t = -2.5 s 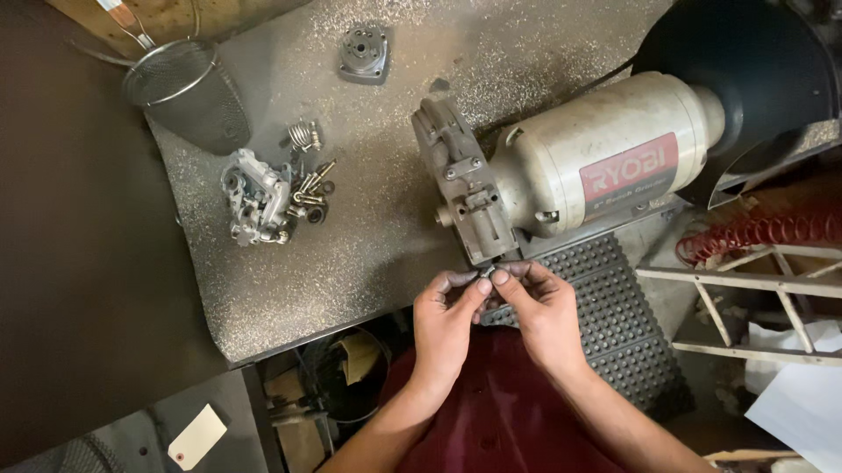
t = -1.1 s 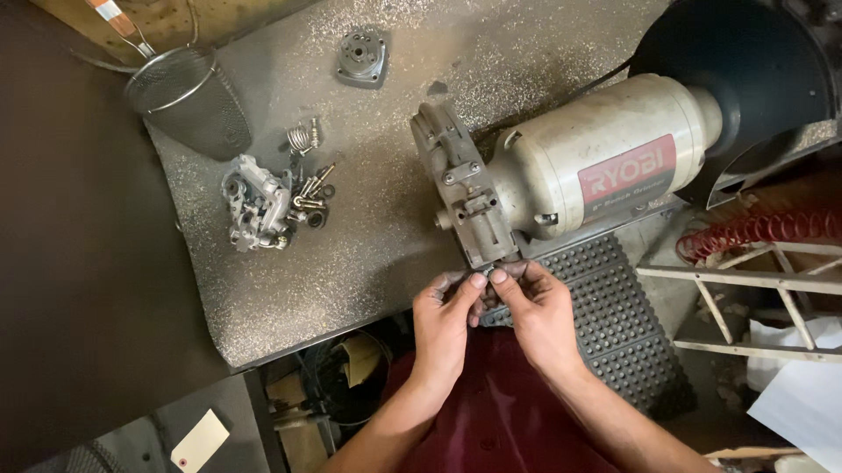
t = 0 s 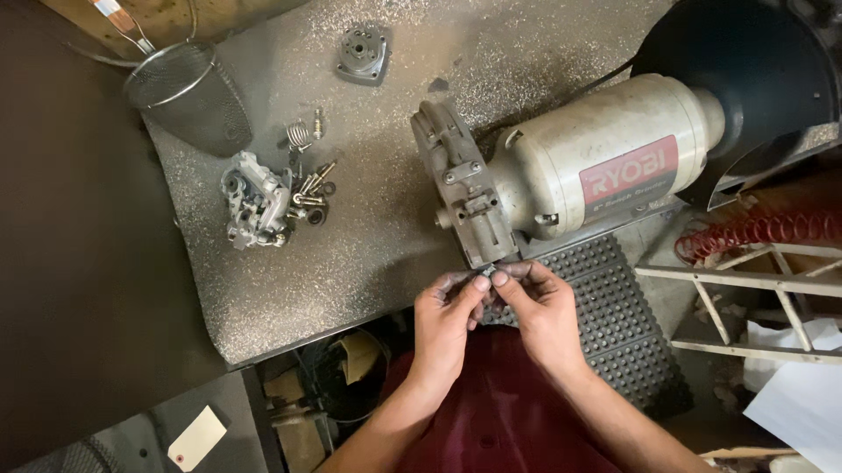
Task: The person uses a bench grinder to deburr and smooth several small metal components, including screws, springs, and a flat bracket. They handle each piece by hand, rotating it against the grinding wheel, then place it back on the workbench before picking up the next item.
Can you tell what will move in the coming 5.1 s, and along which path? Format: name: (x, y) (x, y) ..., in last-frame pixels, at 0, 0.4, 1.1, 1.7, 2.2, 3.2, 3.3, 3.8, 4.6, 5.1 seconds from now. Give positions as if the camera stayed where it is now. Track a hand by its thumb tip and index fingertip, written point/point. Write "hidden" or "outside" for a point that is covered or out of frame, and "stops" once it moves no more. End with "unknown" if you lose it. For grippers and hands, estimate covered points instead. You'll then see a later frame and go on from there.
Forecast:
short metal hex fitting: (488, 271) (488, 271) (488, 272) (491, 277) (490, 273) (495, 303) (495, 305) (480, 286) (481, 275) (469, 315)
left hand: (487, 281)/(486, 282) (487, 279)/(485, 282) (487, 279)/(487, 285) (489, 286)/(488, 290) (488, 280)/(487, 281) (488, 314)/(476, 299) (486, 315)/(474, 302) (474, 293)/(476, 297) (477, 280)/(479, 282) (456, 317)/(459, 309)
right hand: (499, 274)/(496, 276) (498, 272)/(495, 276) (499, 274)/(495, 279) (500, 278)/(496, 284) (498, 276)/(496, 279) (503, 320)/(502, 299) (499, 324)/(497, 301) (486, 295)/(485, 304) (475, 281)/(479, 282) (477, 327)/(476, 303)

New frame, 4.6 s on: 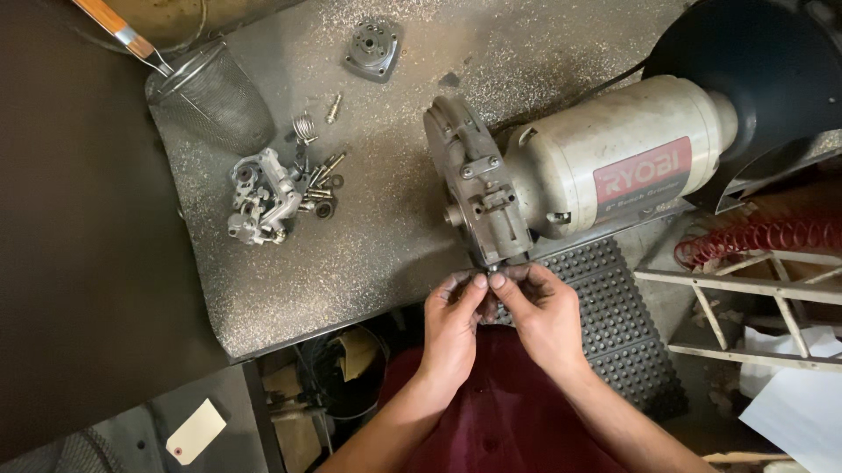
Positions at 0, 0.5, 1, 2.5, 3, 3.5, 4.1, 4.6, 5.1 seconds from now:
short metal hex fitting: (489, 272) (481, 311) (447, 317) (185, 142) hidden hidden hidden (240, 97) (271, 122)
long barbed metal fitting: (334, 108) (334, 108) (334, 108) (334, 108) (334, 108) (334, 108) (334, 108) (333, 104) (328, 133)
wire mesh strainer with orange handle: (214, 97) (214, 97) (214, 97) (214, 97) (242, 92) (162, 61) (182, 77) (221, 72) (255, 92)
left hand: (485, 277)/(487, 279) (467, 313)/(469, 305) (436, 331)/(425, 315) (180, 143)/(181, 145) (238, 101)/(183, 80) (188, 102)/(127, 80) (189, 109)/(132, 91) (205, 98)/(159, 85) (216, 119)/(181, 107)
right hand: (484, 278)/(487, 279) (487, 323)/(487, 299) (451, 337)/(453, 309) (290, 239)/(298, 231) (331, 223)/(343, 224) (309, 161)/(328, 157) (313, 147)/(326, 137) (327, 140)/(335, 127) (329, 143)/(341, 132)

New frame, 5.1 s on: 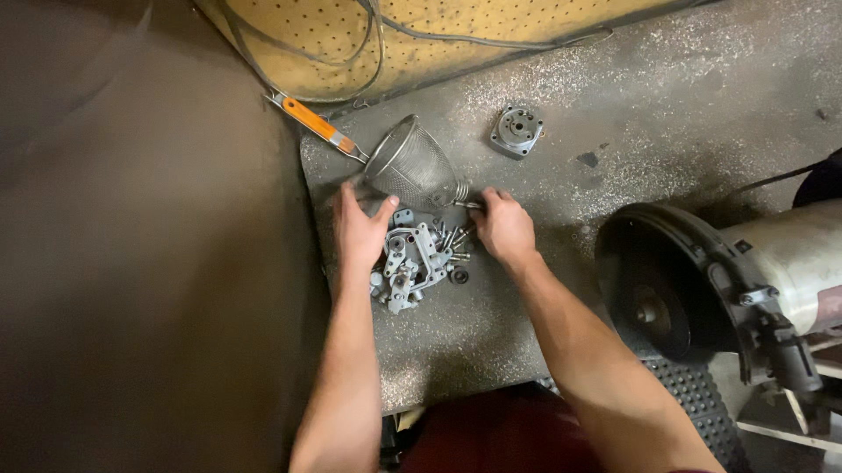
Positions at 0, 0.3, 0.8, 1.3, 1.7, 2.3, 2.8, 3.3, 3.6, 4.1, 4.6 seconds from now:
long barbed metal fitting: (470, 205) (487, 243) (595, 364) (714, 443) (698, 404) (691, 386) (701, 390) (707, 393) (700, 388) (703, 387) (709, 396)
left hand: (397, 195)/(360, 179) (446, 237)/(432, 233) (574, 374)/(565, 359) (718, 454)/(702, 428) (688, 412)/(675, 396) (672, 389)/(669, 390) (695, 394)/(689, 387) (693, 397)/(692, 404) (687, 394)/(688, 401) (693, 391)/(692, 401) (687, 392)/(685, 403)
right hand: (472, 214)/(483, 205) (487, 257)/(503, 248) (601, 379)/(594, 361) (710, 452)/(692, 430) (702, 417)/(690, 420) (701, 392)/(705, 422) (707, 396)/(715, 425) (714, 401)/(709, 436) (710, 393)/(702, 425) (711, 388)/(713, 428) (716, 414)/(711, 429)

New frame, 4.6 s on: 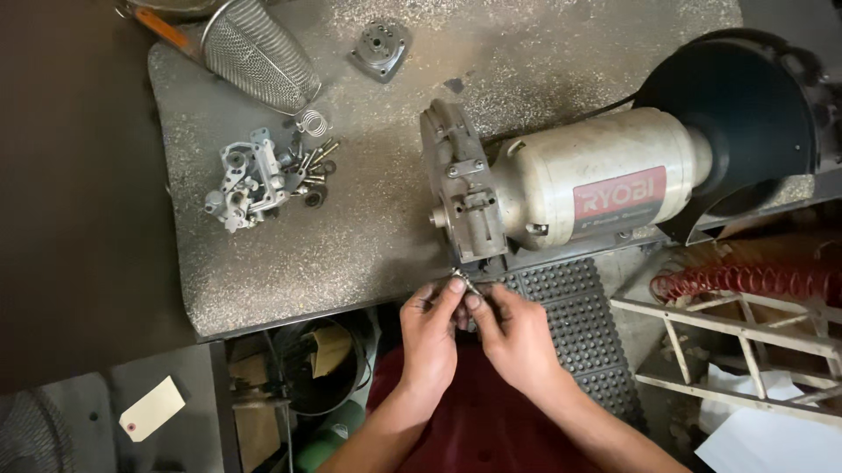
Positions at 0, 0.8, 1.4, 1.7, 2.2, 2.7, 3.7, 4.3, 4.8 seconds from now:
left hand: (458, 283)/(459, 294) (464, 284)/(465, 295) (465, 284)/(463, 294) (463, 284)/(463, 294) (471, 283)/(471, 292) (469, 279)/(468, 290) (470, 280)/(470, 291) (481, 288)/(475, 286) (468, 297)/(462, 285)
right hand: (472, 298)/(473, 315) (478, 290)/(474, 318) (484, 292)/(482, 312) (477, 296)/(475, 302) (487, 287)/(476, 320) (484, 281)/(478, 308) (484, 279)/(481, 310) (492, 284)/(488, 316) (468, 307)/(470, 293)

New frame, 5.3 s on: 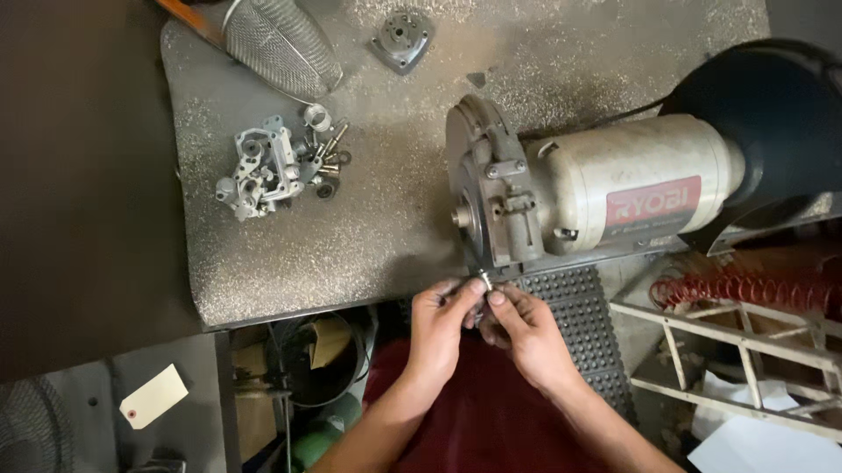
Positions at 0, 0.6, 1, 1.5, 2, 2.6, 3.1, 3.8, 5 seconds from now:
long barbed metal fitting: (485, 281) (497, 282) stops
left hand: (481, 284)/(481, 300) (492, 282)/(487, 305) (499, 286)/(498, 296) (497, 287)/(493, 291) (494, 283)/(490, 284) (494, 284)/(494, 293) (491, 286)/(492, 303) (489, 288)/(491, 304) (494, 284)/(501, 298)
right hand: (491, 292)/(477, 317) (501, 297)/(493, 319) (508, 296)/(498, 317) (504, 299)/(504, 321) (503, 296)/(502, 315) (499, 297)/(493, 313) (496, 297)/(496, 324) (494, 298)/(496, 324) (486, 299)/(502, 318)

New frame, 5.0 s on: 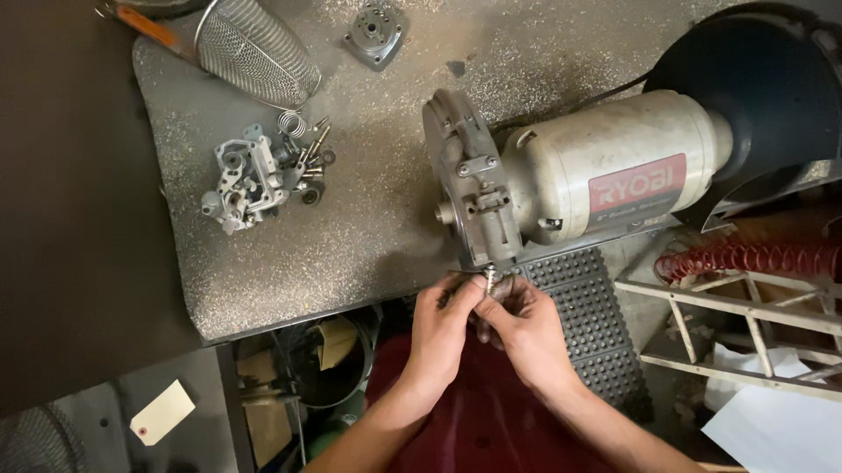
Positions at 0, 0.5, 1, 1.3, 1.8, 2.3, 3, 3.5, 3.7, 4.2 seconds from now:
long barbed metal fitting: (489, 279) (486, 279) (488, 275) (488, 276) (485, 278) (488, 274) (481, 275) (482, 273) (484, 273) (489, 302)
left hand: (481, 279)/(489, 292) (477, 278)/(484, 290) (486, 274)/(487, 289) (481, 270)/(484, 286) (484, 274)/(489, 283) (489, 283)/(484, 282) (474, 279)/(477, 301) (476, 277)/(480, 304) (478, 275)/(483, 303) (488, 311)/(481, 302)
right hand: (475, 294)/(492, 313) (468, 292)/(486, 313) (469, 280)/(484, 310) (468, 282)/(483, 309) (466, 285)/(485, 310) (485, 308)/(486, 297) (490, 277)/(491, 285) (489, 274)/(491, 287) (488, 272)/(491, 285) (505, 308)/(508, 308)

